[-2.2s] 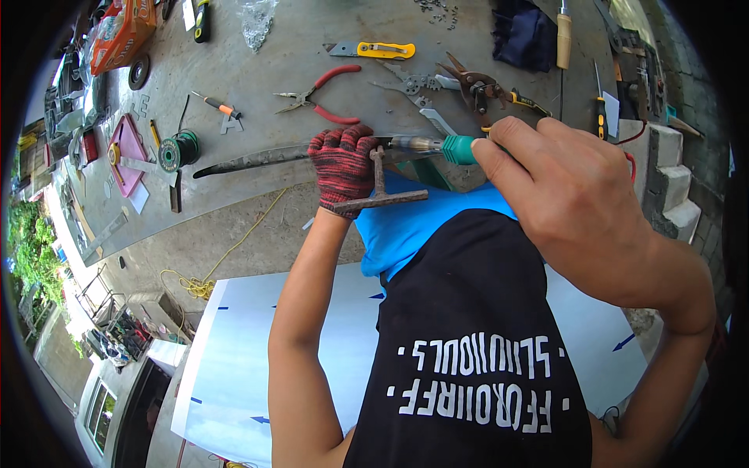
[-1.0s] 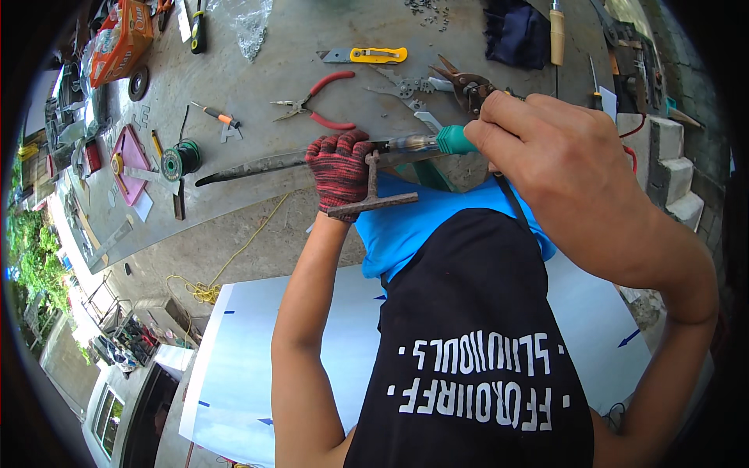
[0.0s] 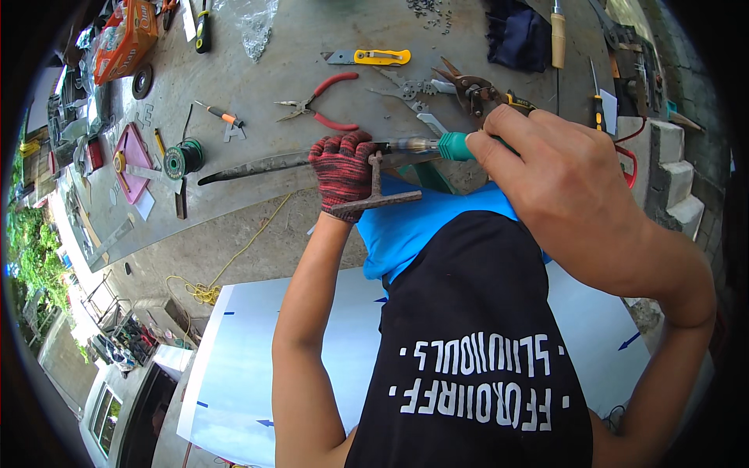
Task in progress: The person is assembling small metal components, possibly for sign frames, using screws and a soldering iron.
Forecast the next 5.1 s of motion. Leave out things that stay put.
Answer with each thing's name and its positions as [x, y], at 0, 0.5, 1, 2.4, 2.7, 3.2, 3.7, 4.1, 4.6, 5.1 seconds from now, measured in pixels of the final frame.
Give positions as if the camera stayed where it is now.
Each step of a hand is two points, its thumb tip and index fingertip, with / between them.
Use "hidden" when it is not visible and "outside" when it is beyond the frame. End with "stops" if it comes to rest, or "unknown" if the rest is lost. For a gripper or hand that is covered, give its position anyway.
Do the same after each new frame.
green-handled soldering iron: [455, 146] [451, 143] [454, 138] [617, 92] [664, 98] [644, 57] [590, 19] [574, 24] stops
T-handled metal clamp tool: [377, 183] [377, 183] [377, 184] [370, 186] [360, 183] [342, 173] [346, 177] [349, 188] [346, 187] [350, 179]
left hand: [376, 154]/[372, 145] [376, 154]/[371, 145] [376, 154]/[371, 146] [375, 154]/[372, 146] [369, 155]/[367, 147] [360, 155]/[361, 147] [363, 155]/[363, 147] [363, 156]/[366, 149] [360, 158]/[365, 150] [368, 157]/[364, 150]
right hand: [522, 174]/[492, 143] [516, 165]/[490, 140] [517, 160]/[494, 141] [654, 152]/[654, 118] [669, 141]/[674, 126] [635, 79]/[637, 73] [581, 35]/[586, 33] [579, 40]/[587, 38] [546, 83]/[543, 72] [420, 160]/[408, 138]

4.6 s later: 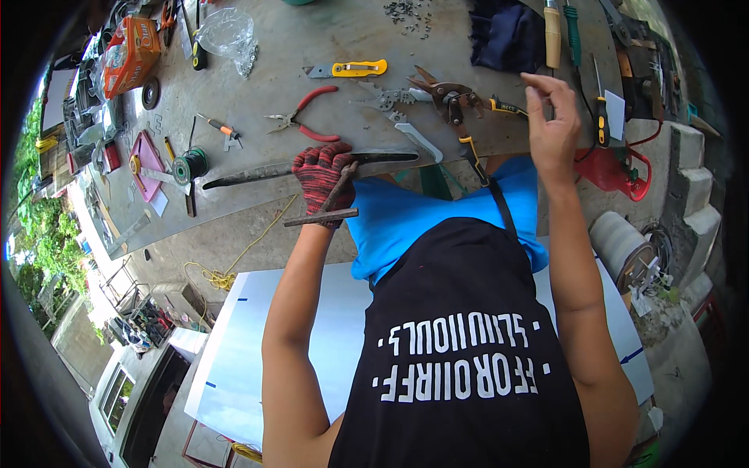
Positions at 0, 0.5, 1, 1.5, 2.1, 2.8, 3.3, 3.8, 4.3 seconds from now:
long folded metal channel piece: [291, 168] [294, 169] [292, 161] [292, 148] [290, 151] [293, 161] [293, 164] [313, 165] [313, 165]
T-handled metal clamp tool: [335, 193] [338, 188] [335, 176] [328, 193] [336, 187] [386, 241] [511, 154] [547, 110] [438, 16]
left hand: [348, 165]/[352, 158] [356, 164]/[352, 157] [353, 158]/[353, 147] [350, 145]/[352, 133] [352, 147]/[351, 138] [356, 156]/[356, 149] [353, 162]/[354, 155] [333, 175]/[326, 167] [315, 184]/[302, 182]
right hand: [532, 87]/[529, 76] [390, 174]/[374, 155] [365, 171]/[339, 153] [346, 175]/[338, 160] [352, 161]/[347, 150] [425, 141]/[410, 127] [530, 118]/[523, 96] [552, 103]/[547, 86] [455, 6]/[452, 11]

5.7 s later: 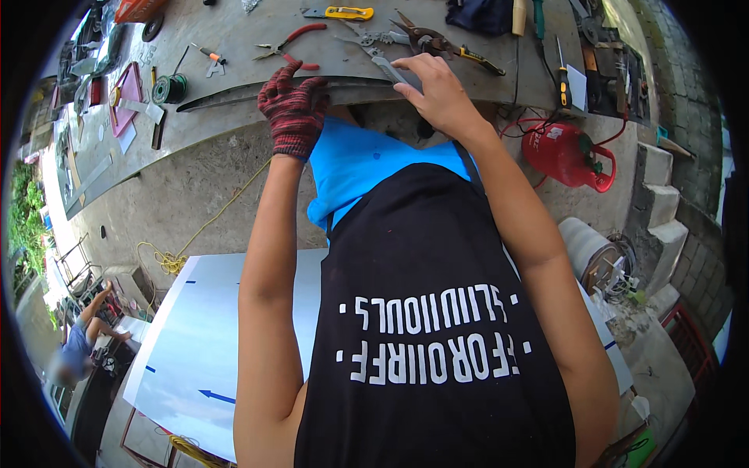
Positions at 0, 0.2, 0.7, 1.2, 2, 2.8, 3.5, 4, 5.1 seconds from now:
long folded metal channel piece: [288, 85] [276, 86] [269, 89] [310, 39] [320, 41] [342, 67] [336, 79] [339, 78] [229, 100]
left hand: [324, 102]/[323, 81] [328, 96]/[330, 82] [320, 91]/[322, 81] [313, 54]/[315, 35] [332, 62]/[335, 35] [356, 85]/[350, 56] [352, 94]/[344, 69] [354, 99]/[338, 80] [193, 80]/[200, 57]
right hand: [398, 87]/[395, 63] [424, 95]/[421, 78] [441, 103]/[437, 88] [476, 89]/[464, 77] [446, 98]/[429, 90] [441, 103]/[426, 95] [437, 107]/[422, 99] [434, 110]/[421, 101] [431, 107]/[410, 89]

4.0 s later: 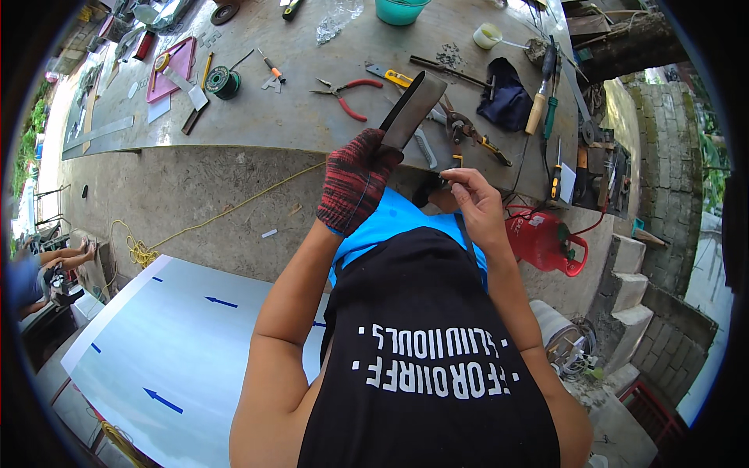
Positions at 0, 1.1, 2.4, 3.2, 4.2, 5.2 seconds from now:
long folded metal channel piece: [389, 138] [308, 122] [411, 84] [335, 143] [338, 157] [335, 136]
left hand: [396, 160]/[387, 139] [289, 90]/[294, 72] [411, 109]/[406, 87] [342, 149]/[339, 138] [366, 149]/[368, 136] [360, 134]/[367, 127]
right hand: [453, 184]/[445, 175] [456, 182]/[446, 164] [486, 149]/[462, 109] [468, 191]/[462, 170] [461, 181]/[456, 164] [478, 160]/[474, 143]

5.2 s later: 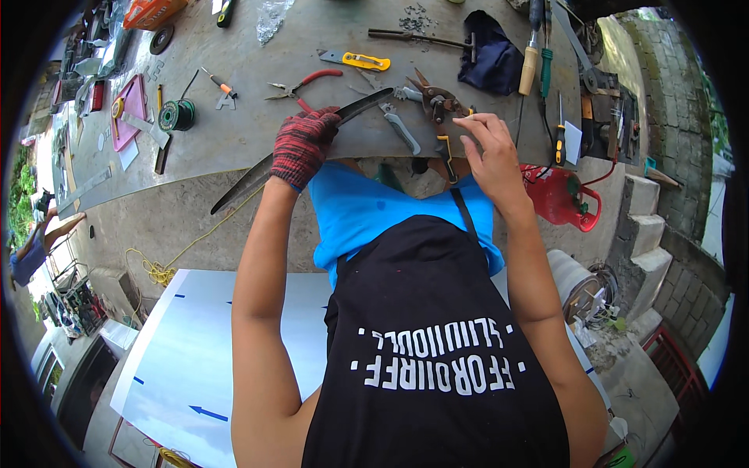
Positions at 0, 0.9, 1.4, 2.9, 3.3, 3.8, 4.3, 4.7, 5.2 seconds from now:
long folded metal channel piece: [304, 138] [323, 137] [332, 162] [305, 148] [311, 144] [316, 146] [310, 151] [316, 153] [320, 190]
T-handled metal clamp tool: [423, 37] [423, 37] [426, 37] [405, 55] stops
left hand: [331, 129]/[336, 120] [327, 147]/[331, 132] [330, 183]/[329, 167] [302, 167]/[299, 151] [310, 155]/[308, 140] [319, 156]/[313, 139] [311, 160]/[307, 145] [320, 161]/[315, 144] [362, 165]/[354, 142]
right hand: [466, 139]/[459, 121] [474, 94]/[468, 80] [449, 44]/[445, 35] [425, 35]/[427, 30] [427, 32]/[431, 28] [426, 32]/[429, 28] [423, 33]/[427, 29] [399, 44]/[401, 39] [392, 152]/[381, 145]

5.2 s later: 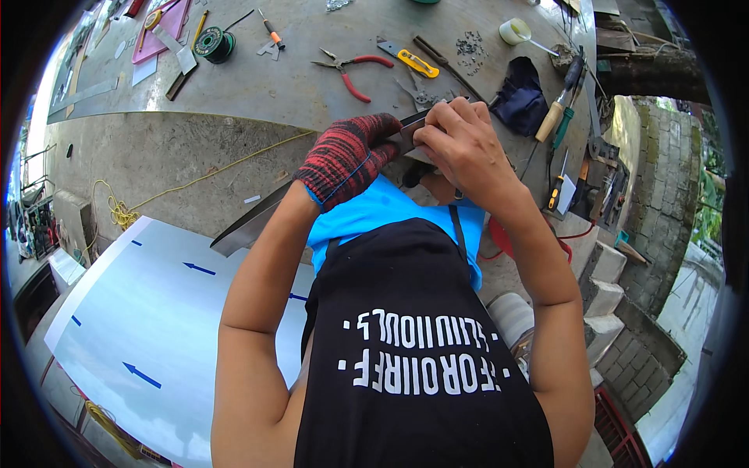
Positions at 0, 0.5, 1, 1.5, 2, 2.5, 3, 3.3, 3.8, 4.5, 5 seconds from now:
long folded metal channel piece: [345, 164] [351, 173] [348, 175] [347, 175] [375, 153] [370, 128] [370, 113] [378, 113] [383, 131] stops
thin metal flux applicator strip: [540, 46] [540, 46] [540, 46] [540, 46] [540, 46] [540, 46] [541, 44] [563, 49] [522, 123] [510, 144] [552, 103]
left hand: [396, 152]/[391, 130] [405, 165]/[401, 137] [406, 167]/[402, 140] [407, 167]/[403, 139] [398, 159]/[396, 134] [373, 137]/[368, 116] [370, 122]/[365, 105] [379, 118]/[374, 99] [411, 137]/[413, 114] [416, 153]/[417, 121] [410, 146]/[411, 119]
right hand: [429, 150]/[424, 139] [439, 165]/[436, 155] [437, 168]/[436, 158] [434, 169]/[432, 161] [504, 102]/[504, 91] [530, 51]/[528, 56] [541, 44]/[539, 45] [573, 57]/[569, 54] [535, 120]/[524, 108] [519, 129]/[508, 119] [570, 104]/[561, 89]

